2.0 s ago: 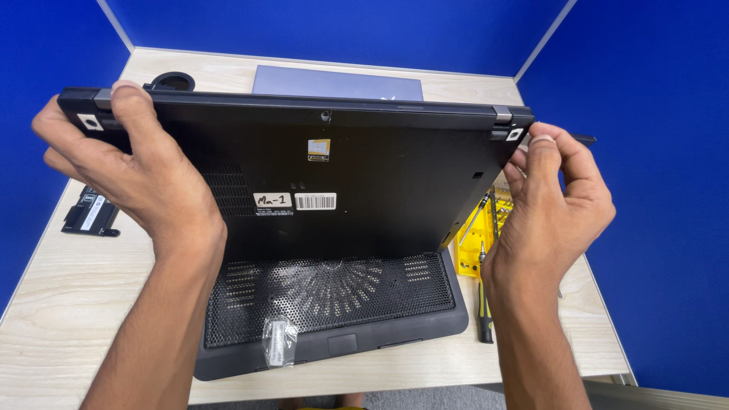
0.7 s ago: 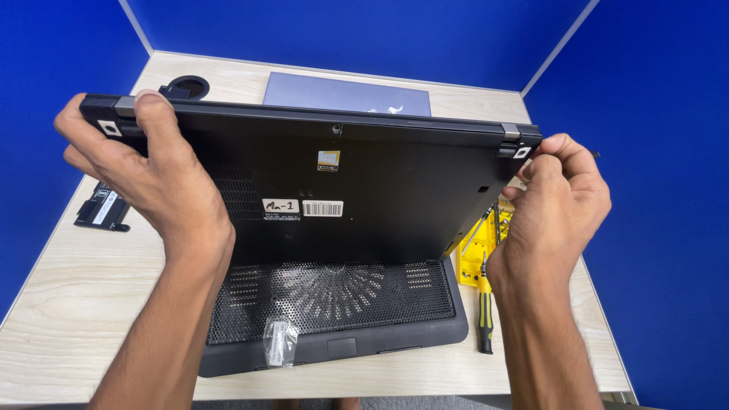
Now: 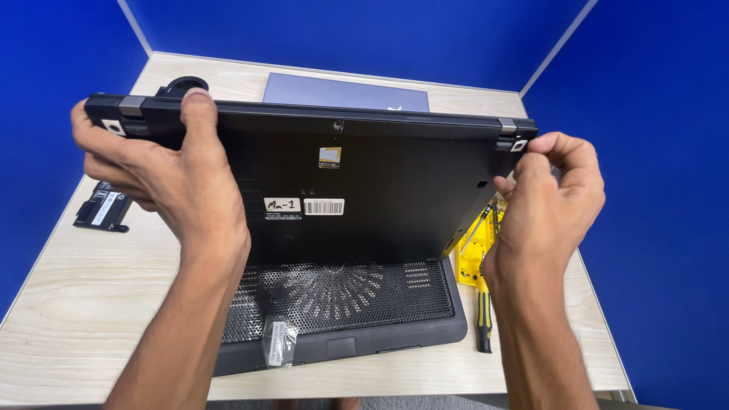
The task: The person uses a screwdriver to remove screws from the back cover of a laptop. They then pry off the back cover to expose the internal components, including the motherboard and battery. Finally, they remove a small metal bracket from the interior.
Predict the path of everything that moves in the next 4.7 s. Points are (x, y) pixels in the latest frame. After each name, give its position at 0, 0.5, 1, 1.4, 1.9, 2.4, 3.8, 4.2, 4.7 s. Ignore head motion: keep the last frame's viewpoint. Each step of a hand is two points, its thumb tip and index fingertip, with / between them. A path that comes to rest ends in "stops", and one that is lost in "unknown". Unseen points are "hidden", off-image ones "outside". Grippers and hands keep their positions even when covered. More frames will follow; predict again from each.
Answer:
black laptop back cover: (336, 194) (337, 192) (335, 195) (335, 195) (334, 192) (337, 197) (337, 197) (341, 199) (346, 205)
left hand: (206, 108)/(79, 112) (200, 116)/(79, 120) (194, 126)/(91, 110) (194, 126)/(81, 114) (192, 123)/(80, 114) (196, 133)/(80, 120) (329, 154)/(292, 118) (332, 152)/(298, 125) (353, 175)/(325, 138)
right hand: (528, 159)/(531, 143) (538, 164)/(536, 130) (531, 169)/(526, 135) (538, 164)/(538, 137) (491, 164)/(482, 133) (496, 173)/(478, 136) (494, 172)/(481, 137) (497, 169)/(488, 139) (494, 171)/(482, 140)

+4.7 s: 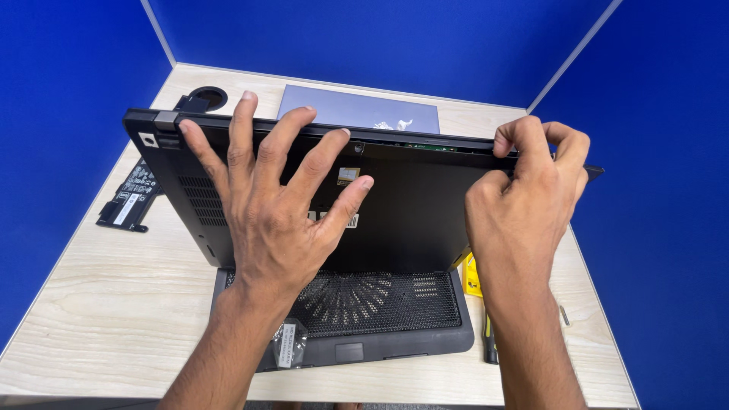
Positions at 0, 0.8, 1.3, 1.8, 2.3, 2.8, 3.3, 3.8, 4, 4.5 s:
black laptop body: (355, 184) (374, 184) (372, 142) (327, 194) (324, 187) (318, 178) (318, 182) (324, 187) (239, 236) (308, 281)
black laptop back cover: (362, 212) (369, 214) (368, 226) (318, 278) (318, 271) (324, 271) (326, 272) (337, 275) (370, 272) (425, 187)
left hand: (371, 183)/(345, 146) (381, 142)/(347, 130) (383, 160)/(343, 155) (223, 188)/(228, 203) (223, 191)/(234, 194) (209, 184)/(219, 190) (212, 191)/(228, 203) (216, 192)/(230, 206) (217, 194)/(227, 207) (201, 224)/(215, 232)
right hand: (510, 184)/(499, 153) (439, 169)/(462, 142) (408, 182)/(448, 162) (393, 218)/(403, 217) (385, 213)/(398, 212) (385, 208)/(401, 205) (386, 208)/(398, 205) (406, 205)/(410, 210) (452, 206)/(451, 203) (530, 211)/(528, 209)

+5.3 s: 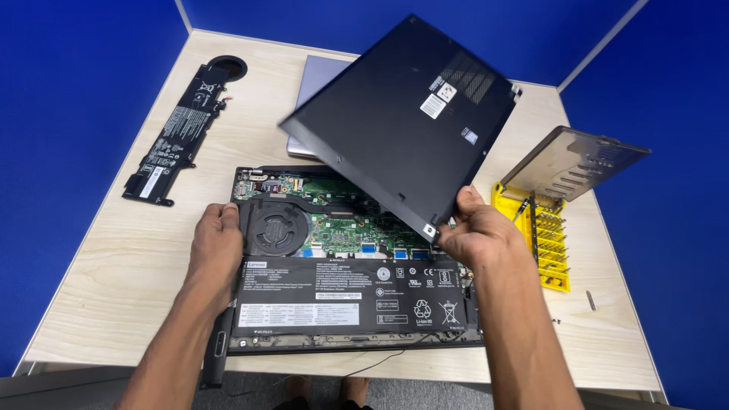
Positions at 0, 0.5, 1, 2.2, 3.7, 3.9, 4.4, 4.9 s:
black laptop back cover: (410, 123) (428, 122) (417, 122) stops
left hand: (231, 207)/(247, 217) (235, 205)/(248, 218) (231, 209)/(246, 220) (230, 212)/(251, 219) (235, 218)/(243, 214) (229, 216)/(232, 211) stops
right hand: (467, 186)/(462, 171) (421, 168)/(413, 163) (458, 194)/(465, 185) (474, 225)/(478, 227) (478, 242)/(488, 249) (477, 231)/(484, 236) (475, 216)/(482, 215) (470, 225)/(477, 230)

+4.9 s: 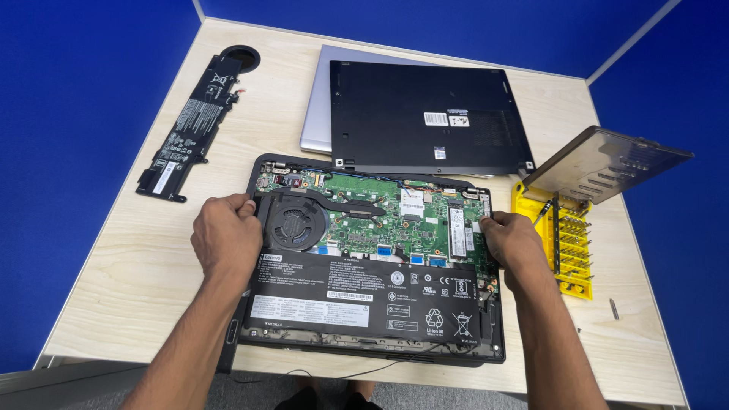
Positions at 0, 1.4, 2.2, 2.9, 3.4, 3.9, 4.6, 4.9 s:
small black speaker module with wire: (231, 334) (238, 347) (224, 360) (226, 360) (228, 338) (229, 331) stops
left hand: (250, 206)/(247, 202) (226, 260)/(244, 253) (219, 310)/(229, 300) (220, 322)/(228, 300) (229, 318)/(229, 300) (225, 315)/(229, 306) (225, 368)/(214, 336) (221, 364)/(209, 343)
right hand: (482, 220)/(488, 225) (505, 284)/(492, 276) (495, 321)/(483, 314) (502, 321)/(489, 311) (503, 321)/(490, 311) (501, 323)/(488, 313) (491, 339)/(488, 321) (489, 339)/(485, 323)

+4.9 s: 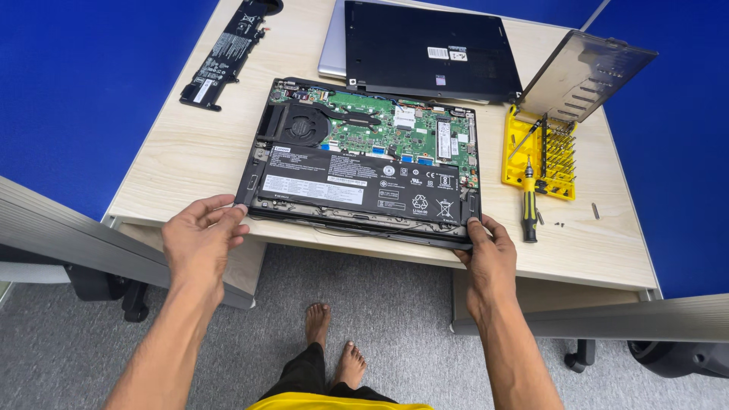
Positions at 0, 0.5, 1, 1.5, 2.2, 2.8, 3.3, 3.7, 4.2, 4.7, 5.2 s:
small black speaker module with wire: (251, 182) (252, 180) (252, 180) (252, 180) (266, 189) (269, 187) (267, 186) (268, 189) (269, 186) (268, 190) (268, 195)
left hand: (244, 212)/(235, 201) (242, 214)/(238, 204) (238, 207)/(237, 200) (239, 205)/(237, 199) (250, 180)/(251, 171) (260, 186)/(262, 177) (259, 183)/(259, 188) (264, 185)/(257, 175) (262, 184)/(263, 176) (256, 198)/(258, 191) (239, 195)/(252, 196)
right hand: (473, 220)/(472, 215) (475, 222)/(475, 217) (473, 226)/(474, 220) (471, 223)/(473, 218) (267, 176)/(277, 156) (268, 194)/(279, 163) (262, 219)/(275, 164) (263, 219)/(276, 167) (260, 217)/(276, 163) (258, 227)/(278, 168) (261, 236)/(280, 170)

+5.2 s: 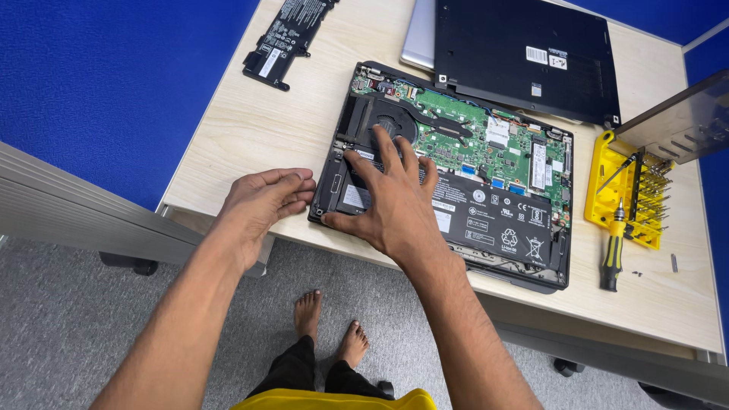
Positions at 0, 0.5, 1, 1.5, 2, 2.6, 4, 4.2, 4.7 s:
small black speaker module with wire: (334, 184) (334, 181) (346, 167) (338, 169) (341, 173) (335, 173) (321, 168) (336, 168) (338, 174)
left hand: (301, 179)/(311, 179) (307, 185)/(314, 177) (307, 181)/(315, 176) (312, 195)/(317, 184) (317, 203)/(322, 184) (322, 185)/(328, 177) (314, 176)/(316, 171) (325, 178)/(325, 173) (328, 185)/(327, 173)
right hand: (323, 231)/(350, 157) (324, 223)/(350, 155) (337, 197)/(365, 139) (335, 202)/(354, 142) (332, 212)/(359, 142) (330, 210)/(351, 135) (360, 220)/(359, 206) (362, 228)/(361, 214) (334, 217)/(362, 148)

